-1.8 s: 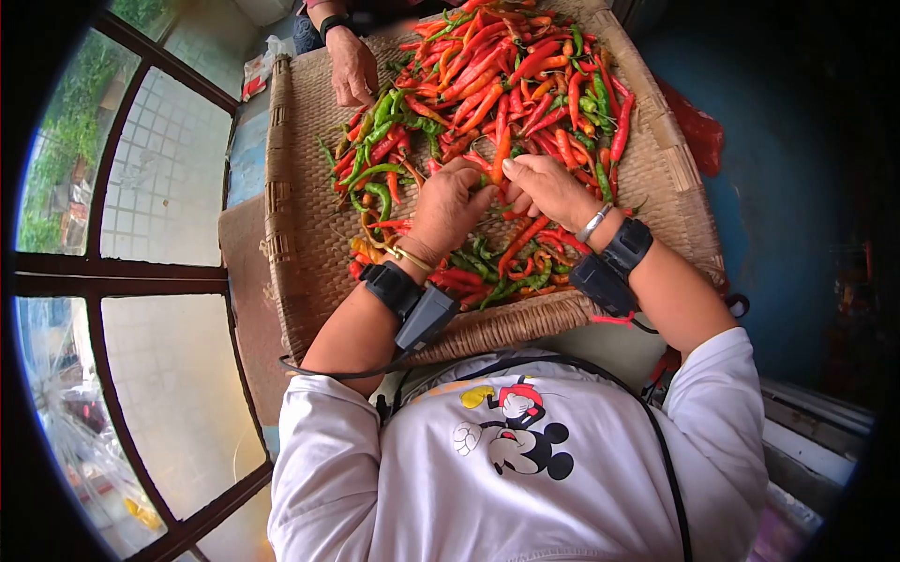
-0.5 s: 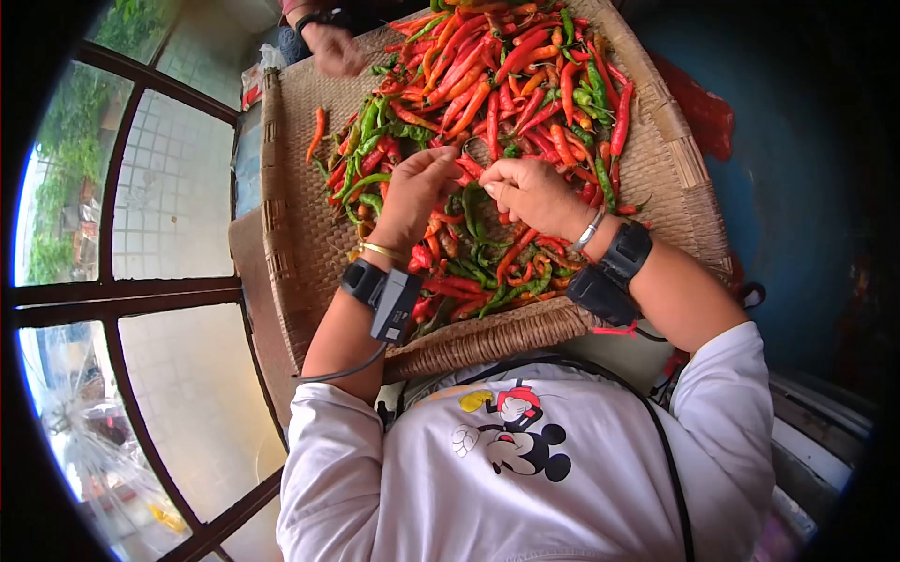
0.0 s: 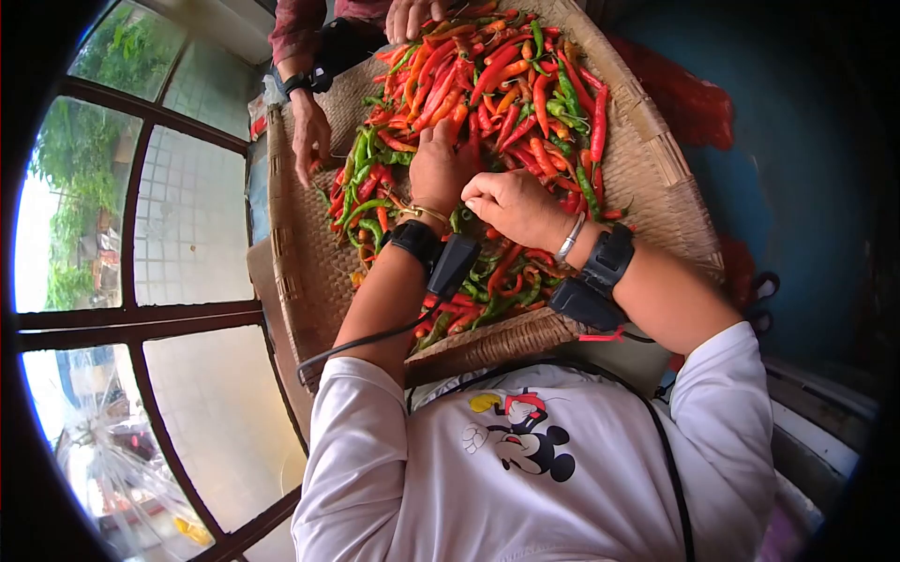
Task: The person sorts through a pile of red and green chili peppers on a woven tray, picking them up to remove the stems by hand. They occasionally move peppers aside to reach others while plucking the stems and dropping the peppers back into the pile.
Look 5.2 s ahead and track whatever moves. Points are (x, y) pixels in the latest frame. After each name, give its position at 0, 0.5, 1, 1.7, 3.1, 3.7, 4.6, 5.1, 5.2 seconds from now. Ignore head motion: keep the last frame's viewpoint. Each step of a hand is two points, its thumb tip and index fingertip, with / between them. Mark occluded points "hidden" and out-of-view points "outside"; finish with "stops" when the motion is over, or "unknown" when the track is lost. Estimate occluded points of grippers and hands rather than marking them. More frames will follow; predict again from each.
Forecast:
orange chili pepper: hidden (488, 145) (485, 195) (350, 123) (350, 123) hidden hidden hidden hidden
red chili pepper: hidden hidden hidden hidden (493, 178) (490, 170) (345, 147) hidden hidden
left hand: (470, 150)/(450, 125) (484, 161)/(474, 151) (489, 218)/(487, 207) (482, 180)/(480, 163) (485, 203)/(488, 201) (471, 194)/(472, 186) (440, 151)/(427, 133) (464, 147)/(457, 153) (470, 153)/(466, 160)
right hand: (469, 203)/(473, 202) (497, 155)/(497, 143) (498, 146)/(488, 175) (493, 161)/(488, 177) (497, 142)/(484, 166) (510, 134)/(492, 152) (492, 152)/(482, 163) stops

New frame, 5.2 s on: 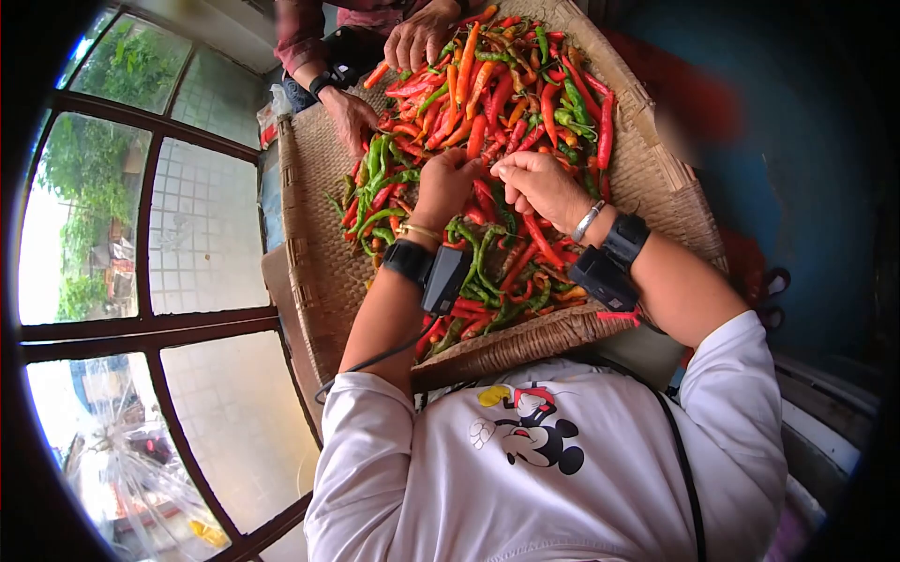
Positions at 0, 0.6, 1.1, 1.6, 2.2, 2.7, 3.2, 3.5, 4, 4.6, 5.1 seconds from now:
red chili pepper: hidden (498, 196) (475, 167) (347, 152) (347, 152) (347, 152) hidden hidden hidden hidden hidden
long orange chili pepper: hidden hidden hidden hidden (466, 130) (451, 140) (500, 171) (502, 180) (494, 177) (499, 189) (391, 144)
left hand: (480, 163)/(476, 170) (504, 219)/(501, 216) (460, 197)/(463, 197) (386, 164)/(394, 156) (461, 150)/(451, 132) (475, 155)/(467, 150) (503, 216)/(499, 213) (499, 235)/(496, 226) (505, 217)/(500, 211) (490, 223)/(486, 215) (384, 166)/(379, 162)
right hand: (499, 168)/(496, 180) (496, 158)/(498, 185) (516, 141)/(503, 155) (506, 155)/(496, 164) (495, 169)/(489, 180) (497, 168)/(490, 176) (498, 162)/(499, 181) (496, 167)/(496, 181) (495, 166)/(492, 180) (512, 146)/(499, 171) (501, 161)/(494, 180)

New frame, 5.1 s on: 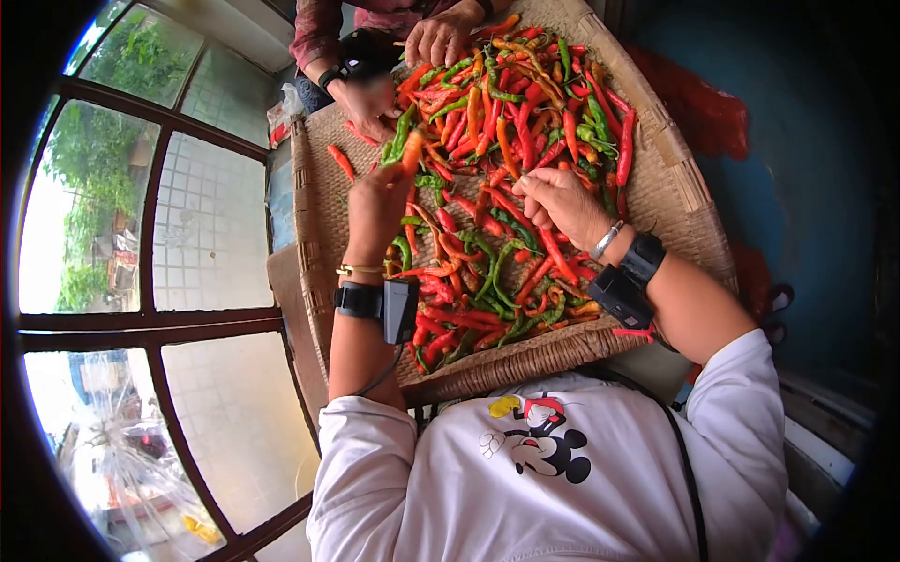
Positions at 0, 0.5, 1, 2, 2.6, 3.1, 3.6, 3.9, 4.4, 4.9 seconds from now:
long orange chili pepper: (412, 152) (439, 171) (426, 156) hidden hidden hidden hidden hidden hidden hidden
short green chili pepper: hidden hidden hidden hidden (497, 175) (493, 188) (511, 203) (510, 209) (496, 218) hidden
left hand: (404, 174)/(399, 169) (429, 199)/(425, 190) (424, 192)/(419, 186) (482, 167)/(479, 156) (491, 202)/(484, 185) (490, 213)/(482, 203) (511, 231)/(509, 221) (509, 235)/(506, 229) (481, 237)/(480, 226) (395, 197)/(380, 178)
right hand: (524, 175)/(516, 194) (518, 185)/(514, 202) (521, 178)/(515, 195) (509, 203)/(508, 215) (514, 200)/(513, 210) (511, 200)/(511, 212) (513, 195)/(514, 216) (518, 182)/(515, 200) (533, 173)/(528, 192) (491, 240)/(501, 222)

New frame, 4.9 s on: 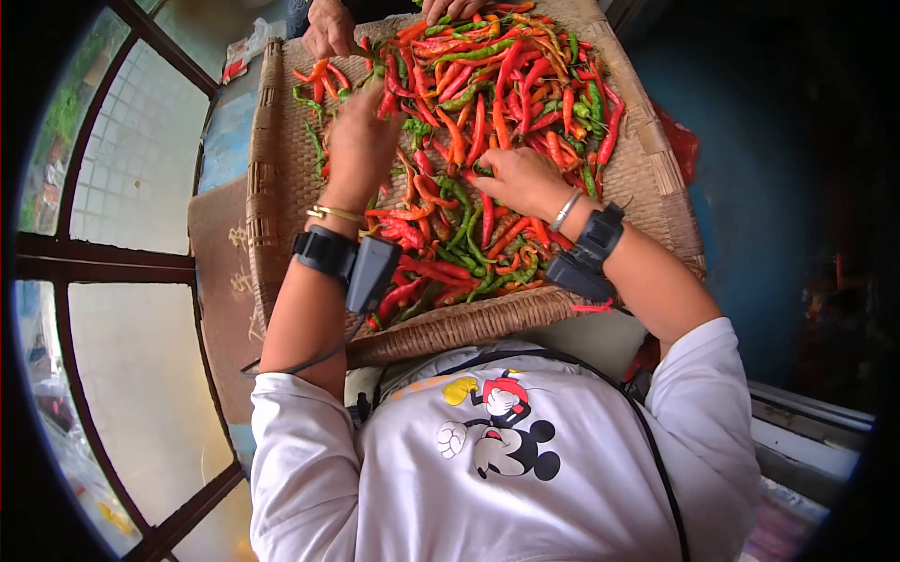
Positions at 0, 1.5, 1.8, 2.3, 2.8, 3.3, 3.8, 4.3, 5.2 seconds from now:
short red chili pepper: hidden hidden (459, 174) (476, 181) (461, 159) (468, 167) (385, 110) hidden hidden
tapered orange-red chili pepper: (478, 131) (478, 131) (478, 131) (478, 131) (478, 131) (478, 131) (478, 131) (473, 135) (386, 71)
left hand: (396, 112)/(386, 88) (460, 183)/(456, 175) (464, 188)/(458, 182) (477, 200)/(469, 189) (469, 176)/(461, 170) (481, 185)/(471, 189) (367, 113)/(374, 111) (436, 142)/(433, 122) (407, 92)/(418, 104)
right hand: (479, 184)/(489, 170) (466, 172)/(473, 178) (462, 166)/(464, 171) (478, 154)/(479, 173) (498, 162)/(485, 152) (505, 182)/(490, 176) (507, 176)/(481, 165) (500, 167)/(489, 161) (555, 91)/(556, 85)

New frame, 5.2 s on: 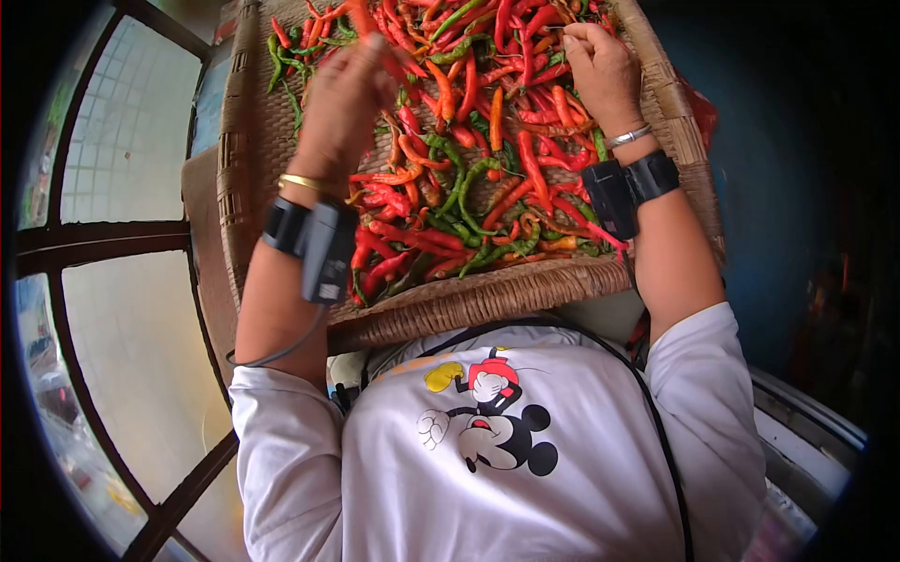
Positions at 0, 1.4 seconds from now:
tapered orange-red chili pepper: (361, 18) (323, 51)
left hand: (381, 39)/(397, 52) (479, 166)/(479, 152)
right hand: (565, 40)/(567, 34) (545, 69)/(535, 59)

